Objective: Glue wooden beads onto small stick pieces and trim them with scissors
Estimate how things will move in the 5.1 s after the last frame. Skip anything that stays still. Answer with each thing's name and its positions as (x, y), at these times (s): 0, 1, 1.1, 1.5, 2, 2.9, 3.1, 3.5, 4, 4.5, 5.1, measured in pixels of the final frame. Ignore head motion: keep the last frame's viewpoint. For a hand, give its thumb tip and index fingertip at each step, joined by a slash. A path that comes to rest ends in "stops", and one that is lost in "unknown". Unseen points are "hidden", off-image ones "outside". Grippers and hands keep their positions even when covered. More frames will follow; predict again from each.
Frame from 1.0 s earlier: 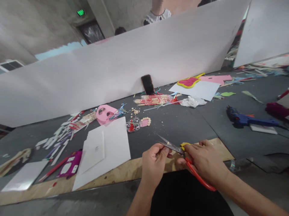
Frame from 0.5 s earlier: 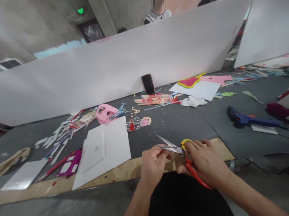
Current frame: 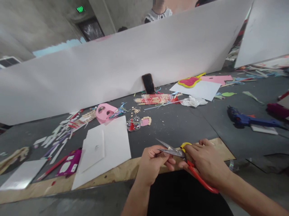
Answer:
red and yellow handled scissors: (185, 156) (186, 153) (186, 153) (186, 156) (190, 161) (187, 156) (187, 156) (187, 157) (186, 155) (186, 156) (187, 158)
left hand: (172, 150)/(173, 156) (166, 149)/(171, 152) (166, 149)/(171, 153) (167, 148)/(172, 152) (175, 152)/(174, 160) (172, 150)/(176, 155) (171, 150)/(175, 153) (170, 149)/(172, 151) (168, 151)/(176, 155) (171, 151)/(176, 155) (168, 149)/(174, 154)
right hand: (180, 159)/(189, 158) (181, 163)/(187, 152) (181, 163)/(187, 152) (181, 159)/(187, 155) (182, 163)/(193, 163) (183, 164)/(188, 155) (181, 163)/(189, 156) (180, 157)/(188, 156) (180, 168)/(187, 154) (180, 157)/(186, 154) (180, 158)/(187, 159)

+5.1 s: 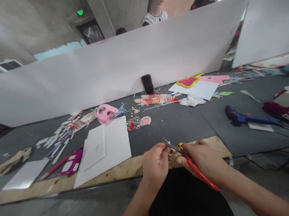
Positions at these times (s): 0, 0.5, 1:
right hand: (179, 155)/(185, 156) (177, 162)/(183, 147) (178, 152)/(187, 153)

